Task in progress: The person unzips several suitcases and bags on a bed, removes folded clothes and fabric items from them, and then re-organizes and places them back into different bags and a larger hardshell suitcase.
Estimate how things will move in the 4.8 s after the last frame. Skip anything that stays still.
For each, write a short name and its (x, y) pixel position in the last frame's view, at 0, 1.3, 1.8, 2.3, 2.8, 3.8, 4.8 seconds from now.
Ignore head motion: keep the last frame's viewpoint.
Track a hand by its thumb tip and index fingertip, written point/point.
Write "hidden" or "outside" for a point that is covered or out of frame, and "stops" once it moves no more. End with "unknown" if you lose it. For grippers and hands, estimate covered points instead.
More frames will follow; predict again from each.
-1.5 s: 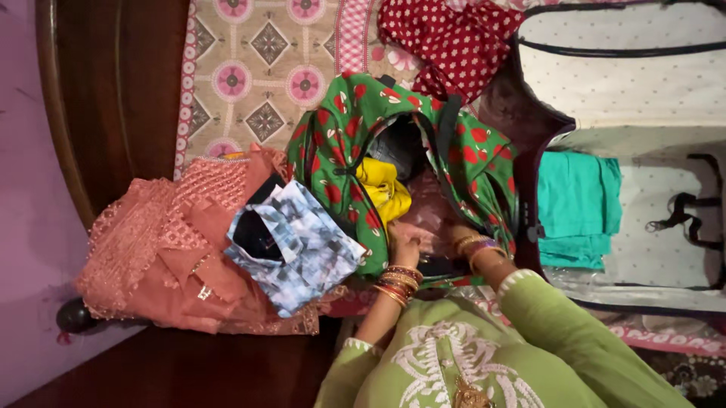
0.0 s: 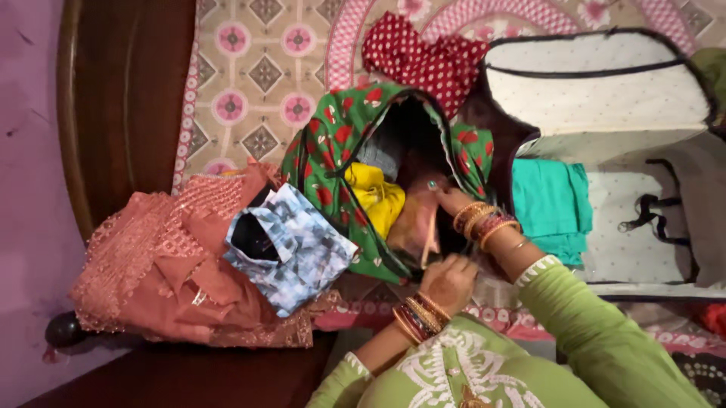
pink garment in clear plastic cover: (417, 221) (379, 165) (590, 258) (679, 258) (654, 218) (662, 186) (632, 229)
black suitcase buckle strap: (651, 215) (651, 215) (651, 215) hidden hidden hidden (715, 233)
left hand: (468, 283)/(469, 277) (341, 199)/(343, 195) (497, 272)/(453, 219) (617, 303)/(585, 255) (657, 253)/(639, 234) (630, 239)/(614, 223) (600, 239)/(575, 235)
right hand: (430, 184)/(442, 193) (429, 168)/(407, 174) (566, 245)/(520, 219) outside (719, 206)/(708, 208) (714, 265)/(703, 258) outside

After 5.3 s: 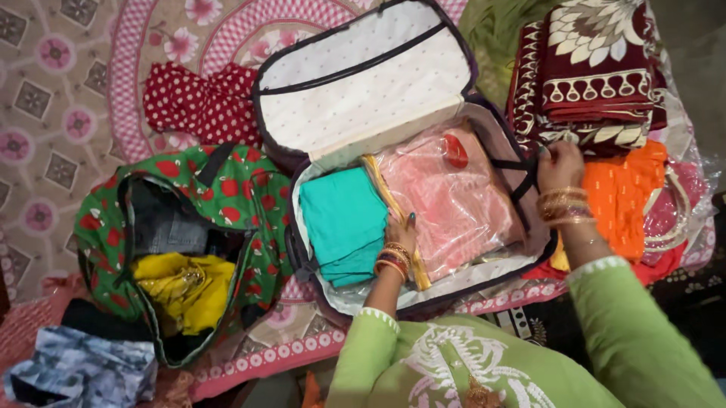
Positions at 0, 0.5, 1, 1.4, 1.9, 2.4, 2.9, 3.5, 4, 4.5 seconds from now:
pink garment in clear plastic cover: (448, 202) (434, 203) (431, 203) (435, 202) (431, 212) (415, 229) (401, 239) (397, 183) stops
folded teal garment in plastic: (344, 224) (344, 224) (344, 224) (344, 224) (344, 224) (344, 224) (344, 224) (346, 249) (344, 228) (349, 224)
black suitcase buckle strap: (524, 179) (482, 204) stops
left hand: (412, 216)/(387, 212) (418, 255)/(389, 223) (420, 278)/(420, 244) (447, 270)/(461, 252) (450, 275)/(454, 260) (283, 333)/(277, 314) (210, 379)/(202, 362) (254, 345)/(244, 323) (353, 233)/(323, 228) (344, 220)/(327, 236)
right hand: (539, 154)/(548, 144) (383, 203)/(364, 186) (379, 205)/(373, 176) (445, 207)/(444, 160) (444, 212)/(445, 167) (410, 285)/(416, 232) (399, 298)/(398, 265) (372, 252)/(390, 235) (351, 258)/(387, 236) (366, 230)/(368, 231)

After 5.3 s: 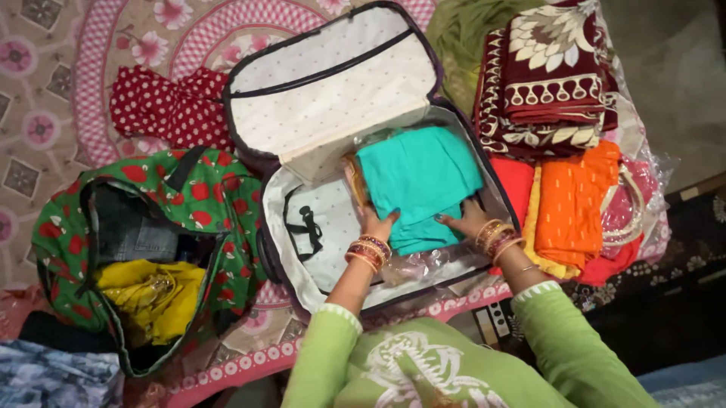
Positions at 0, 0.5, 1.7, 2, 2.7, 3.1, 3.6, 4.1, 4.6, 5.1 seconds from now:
folded teal garment in plastic: (420, 187) (412, 180) (431, 179) (429, 179) (412, 187) (410, 179) (420, 156) stops
red patterned garment: (170, 108) (170, 108) (170, 108) (170, 108) (170, 108) (170, 108) (171, 110) (177, 132) (303, 231) (356, 242)
left hand: (402, 210)/(374, 200) (438, 245)/(434, 188) (434, 250)/(441, 207) (405, 236)/(398, 204) (256, 183)/(239, 165) (207, 136)/(195, 124) (199, 120)/(184, 110) (133, 125)/(143, 125) (249, 239)/(255, 212) (312, 233)/(301, 200)
right hand: (438, 218)/(460, 196) (461, 211)/(460, 209) (467, 157)/(469, 152) (442, 197)/(442, 187) (359, 197)/(357, 159) (355, 188)/(357, 154) (363, 187)/(365, 155) (358, 178)/(360, 150) (315, 228)/(286, 205) (433, 243)/(377, 230)

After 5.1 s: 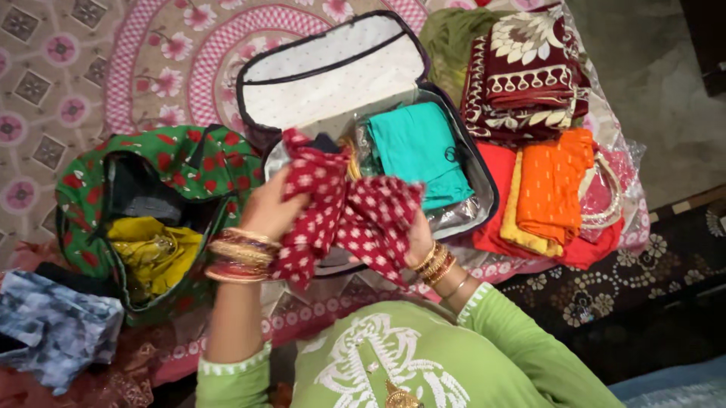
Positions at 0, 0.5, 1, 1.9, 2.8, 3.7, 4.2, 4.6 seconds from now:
red patterned garment: (344, 213) (421, 182) (444, 197) (426, 201) (399, 211) stops
black suitcase buckle strap: (306, 221) (306, 221) (306, 221) (306, 206) (289, 227) (294, 219) (291, 215) hidden
left hand: (300, 201)/(292, 172) (406, 200)/(395, 161) (462, 250)/(462, 228) (328, 211)/(301, 210) (275, 239)/(273, 235) (277, 231)/(276, 224) (278, 238)/(277, 224) (280, 238)/(281, 224)
right hand: (414, 206)/(362, 197) (488, 182)/(425, 185) (514, 194)/(518, 189) (428, 230)/(430, 171) (279, 244)/(274, 225) (273, 224)/(270, 209) (270, 225)/(274, 225) (277, 226)/(269, 212)

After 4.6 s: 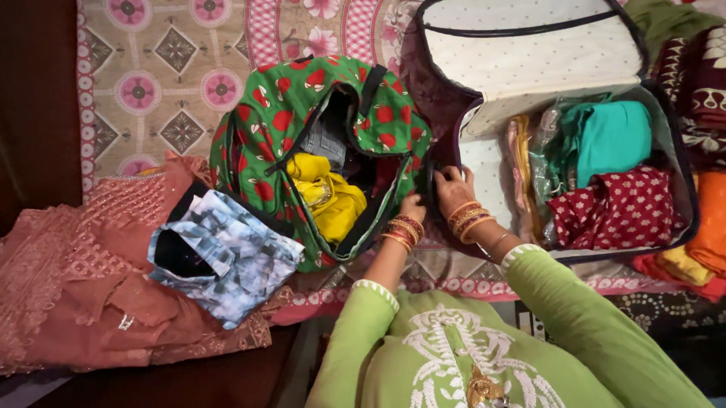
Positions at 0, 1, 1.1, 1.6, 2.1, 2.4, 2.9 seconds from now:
left hand: (426, 201)/(426, 186) (418, 229)/(418, 218) (421, 227)/(415, 211) (348, 181)/(340, 164) (289, 163)/(288, 138) (296, 201)/(295, 193) (287, 174)/(274, 152)
right hand: (444, 190)/(437, 172) (436, 208)/(425, 194) (437, 209)/(422, 192) (431, 212)/(419, 187) (373, 196)/(358, 179) (337, 168)/(332, 137) (381, 155)/(381, 139)

